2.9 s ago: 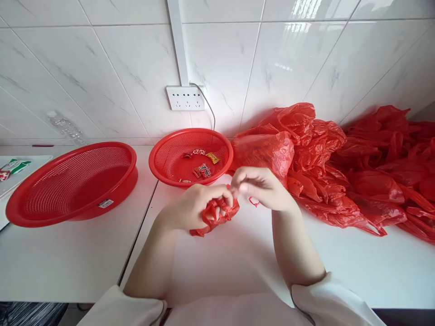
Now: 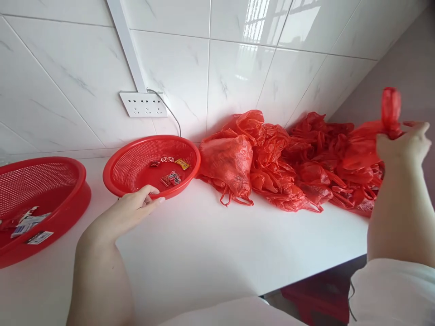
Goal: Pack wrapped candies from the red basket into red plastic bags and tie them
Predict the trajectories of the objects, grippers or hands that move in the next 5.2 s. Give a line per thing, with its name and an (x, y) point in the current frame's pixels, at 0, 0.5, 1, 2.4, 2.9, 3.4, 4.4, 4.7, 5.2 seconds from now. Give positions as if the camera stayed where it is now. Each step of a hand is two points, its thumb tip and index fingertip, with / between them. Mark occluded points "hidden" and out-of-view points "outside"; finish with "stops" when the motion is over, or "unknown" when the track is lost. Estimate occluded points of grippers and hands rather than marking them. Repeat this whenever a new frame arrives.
red plastic bag: (366, 145) (353, 148) (353, 148) hidden hidden hidden hidden hidden hidden
red plastic bag: hidden hidden (272, 145) (211, 200) (199, 226) (184, 229) (183, 226) (183, 229) (159, 237)
right hand: (373, 137)/(391, 125) (290, 162)/(290, 159) (277, 148)/(276, 143) (265, 153)/(271, 147) (203, 216)/(208, 223) (205, 221)/(201, 224) (213, 228)/(191, 202) (212, 229)/(192, 211) (191, 235)/(177, 217)

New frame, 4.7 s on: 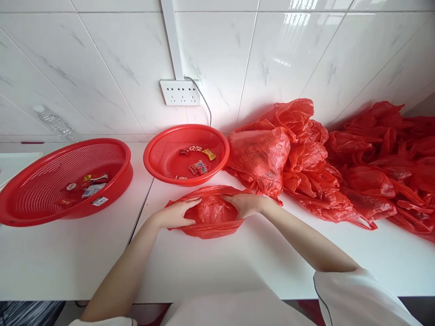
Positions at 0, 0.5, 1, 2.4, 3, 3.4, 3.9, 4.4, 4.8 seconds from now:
red plastic bag: (211, 213) (196, 216) (191, 205) (202, 226) (201, 216) stops
red perforated plastic basket: (186, 155) (186, 155) (181, 137) (191, 138) (212, 138) (175, 131) (192, 132) (185, 130) (191, 132)
red candy packet with black lettering: hidden hidden (195, 156) (209, 218) (207, 207) stops
yellow wrapped candy: (209, 154) (209, 154) (202, 143) (210, 173) (220, 172) (224, 161) (214, 221) stops
dark red wrapped candy: (184, 152) (184, 152) (174, 144) (200, 180) (210, 182) (198, 174) (203, 179) (212, 174) (208, 230)
red and white patterned candy: (196, 149) (196, 149) (191, 133) (206, 162) (215, 161) (201, 154) (209, 159) (205, 156) (209, 158)
red candy packet with black lettering: hidden hidden (188, 154) (198, 170) (208, 171) (190, 167) (197, 171) stops
small red candy with white ends: hidden hidden (178, 166) (188, 173) (196, 173) (181, 169) (188, 170) stops
left hand: (196, 221)/(205, 198) (165, 172)/(172, 184) (176, 186)/(179, 180) (181, 187)/(185, 183) (190, 192)/(193, 189) (176, 185)/(180, 176) (182, 188)/(185, 180) (178, 186)/(179, 174) (182, 187)/(183, 179)
right hand: (235, 218)/(217, 198) (219, 219)/(205, 200) (225, 190)/(213, 179) (218, 221)/(217, 221) (219, 176)/(222, 172) (227, 167)/(228, 148) (208, 189)/(205, 179) (214, 177)/(211, 178) (210, 192)/(206, 192)

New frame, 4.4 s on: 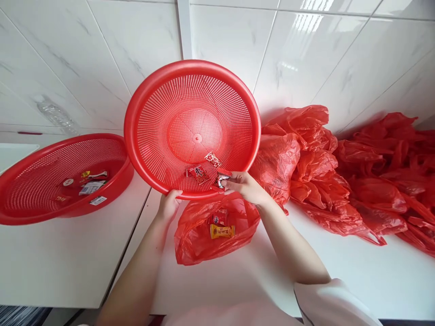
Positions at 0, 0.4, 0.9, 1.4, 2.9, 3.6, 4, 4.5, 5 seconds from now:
red perforated plastic basket: (193, 131) (199, 133) (225, 141) (221, 138) (201, 131) (199, 130) (231, 140) (205, 132) (202, 133)
dark red wrapped candy: (223, 181) (218, 245) stops
red and white patterned candy: (212, 159) (216, 162) (223, 169) (228, 168) (220, 215) stops
red candy packet with black lettering: (200, 173) (202, 175) (218, 188) (218, 188) (229, 171) (228, 188) (230, 221) stops
small red candy with white ends: (190, 172) (192, 173) (205, 179) (205, 178) (199, 174) (197, 173) (211, 183) (227, 173) (222, 201)
left hand: (182, 189)/(183, 177) (186, 191)/(187, 181) (195, 197)/(198, 194) (192, 196)/(194, 193) (185, 191)/(185, 184) (184, 191)/(184, 180) (198, 199)/(202, 195) (187, 192)/(186, 187) (186, 190)/(187, 183)
right hand: (222, 183)/(217, 183) (216, 198)/(212, 198) (226, 176)/(231, 172) (230, 168)/(231, 170) (229, 169)/(223, 167) (227, 196)/(221, 192) (213, 187)/(208, 181) (228, 171)/(223, 169) (222, 200)/(216, 199)

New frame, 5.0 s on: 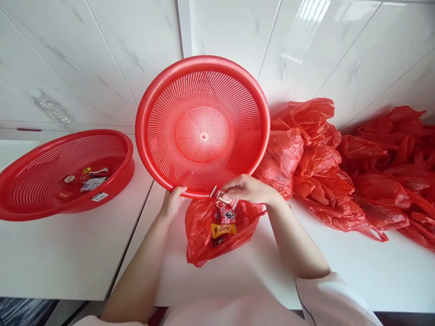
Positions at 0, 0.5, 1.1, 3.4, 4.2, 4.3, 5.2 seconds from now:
red plastic bag: (220, 230) (220, 230) (220, 230) (219, 242) (225, 227) (224, 229) (228, 211)
red perforated plastic basket: (203, 128) (194, 127) (278, 50) (39, 195) stops
red perforated plastic basket: (65, 175) (65, 175) (60, 175) (183, 152) stops
small red candy with white ends: (224, 197) (213, 223) (213, 223) (213, 223) hidden hidden hidden
left hand: (187, 186)/(188, 179) (177, 181)/(189, 175) (127, 186)/(98, 188) unknown
right hand: (224, 196)/(218, 195) (235, 178)/(231, 169) (282, 156)/(294, 145) (222, 210)/(214, 203) (273, 185)/(273, 191) (276, 180)/(275, 186) (269, 176)/(269, 152)

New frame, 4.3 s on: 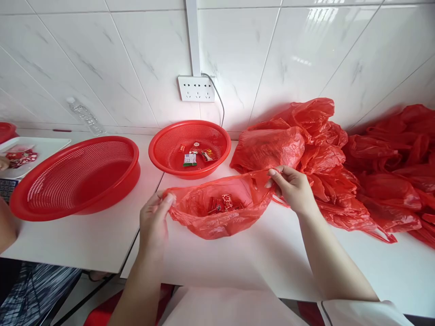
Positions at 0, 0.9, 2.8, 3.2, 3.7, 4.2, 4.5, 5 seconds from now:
red plastic bag: (219, 207) (219, 190) (227, 179) (225, 182) (226, 190) (219, 202) (210, 198) (215, 196)
left hand: (172, 195)/(174, 199) (197, 164)/(197, 161) (230, 177)/(226, 167) (209, 154)/(208, 169) (225, 165)/(222, 176) (231, 174)/(236, 185) (218, 166)/(229, 173) (224, 191)/(228, 191)
right hand: (270, 171)/(271, 178) (261, 166)/(263, 145) (230, 179)/(229, 177) (234, 170)/(230, 168) (231, 170)/(237, 175) (228, 176)/(221, 176) (242, 179)/(238, 180) (233, 186)/(225, 185)

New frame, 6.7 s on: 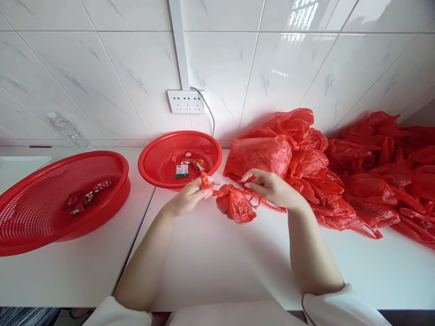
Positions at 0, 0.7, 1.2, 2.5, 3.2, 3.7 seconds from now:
red plastic bag: (235, 205) (229, 211) (328, 186) hidden hidden hidden
red plastic bag: hidden hidden hidden hidden (284, 138) (217, 192)
left hand: (213, 188)/(220, 189) (209, 186)/(204, 190) (192, 187)/(190, 191) (192, 191)/(191, 195) (209, 183)/(209, 177) (214, 185)/(215, 174)
right hand: (248, 186)/(245, 185) (231, 212)/(223, 202) (362, 188)/(343, 167) unknown

